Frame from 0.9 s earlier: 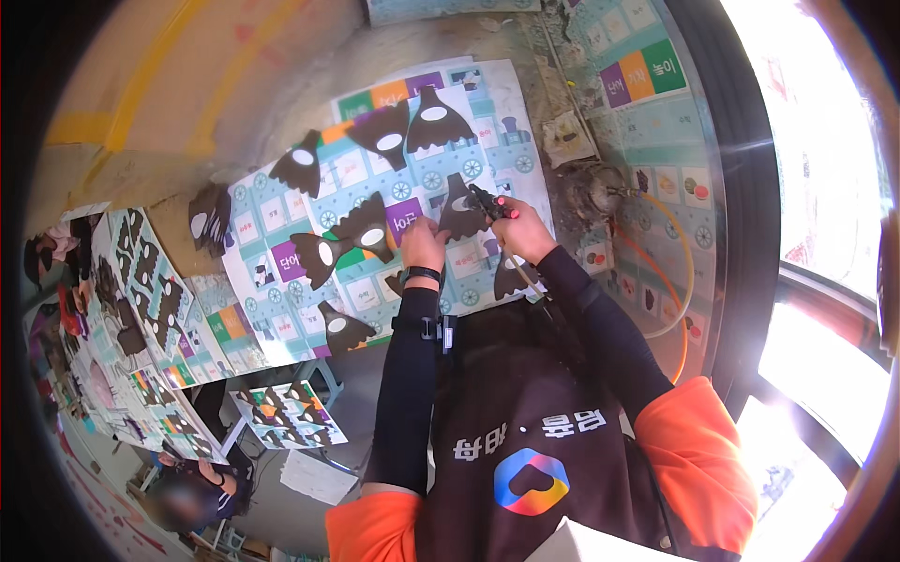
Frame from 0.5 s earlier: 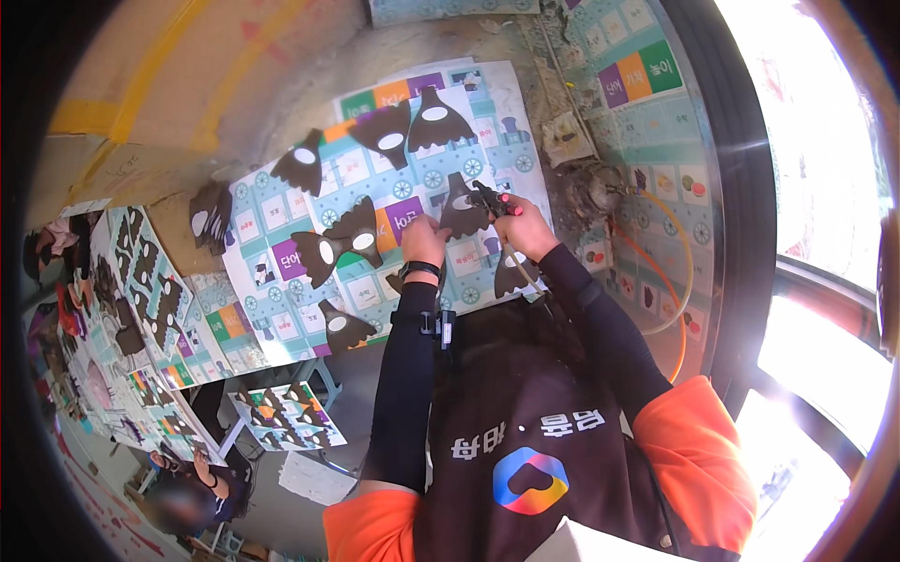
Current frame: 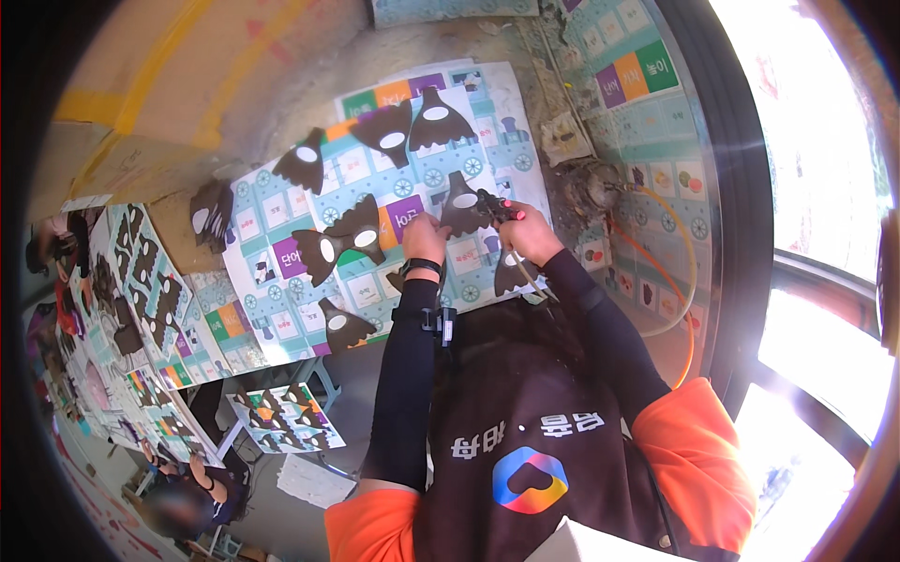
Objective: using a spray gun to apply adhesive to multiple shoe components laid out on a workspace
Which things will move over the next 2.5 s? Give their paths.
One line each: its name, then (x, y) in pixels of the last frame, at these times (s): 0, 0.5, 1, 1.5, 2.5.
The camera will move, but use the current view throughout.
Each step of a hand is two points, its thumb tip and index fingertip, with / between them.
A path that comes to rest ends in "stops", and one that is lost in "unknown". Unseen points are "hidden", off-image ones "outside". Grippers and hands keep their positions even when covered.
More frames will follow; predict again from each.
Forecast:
black spray gun with red knob: (495, 208) (495, 203) (495, 208) (493, 205) (489, 125)
dark brown shoe piece with oval hole: (439, 124) (439, 124) (439, 124) (439, 124) (451, 144)
left hand: (447, 228)/(433, 226) (447, 228)/(433, 226) (447, 227)/(434, 226) (447, 228)/(433, 225) (431, 171)/(419, 159)
right hand: (497, 223)/(494, 219) (500, 217)/(501, 216) (496, 225)/(495, 223) (500, 221)/(498, 219) (494, 152)/(486, 148)

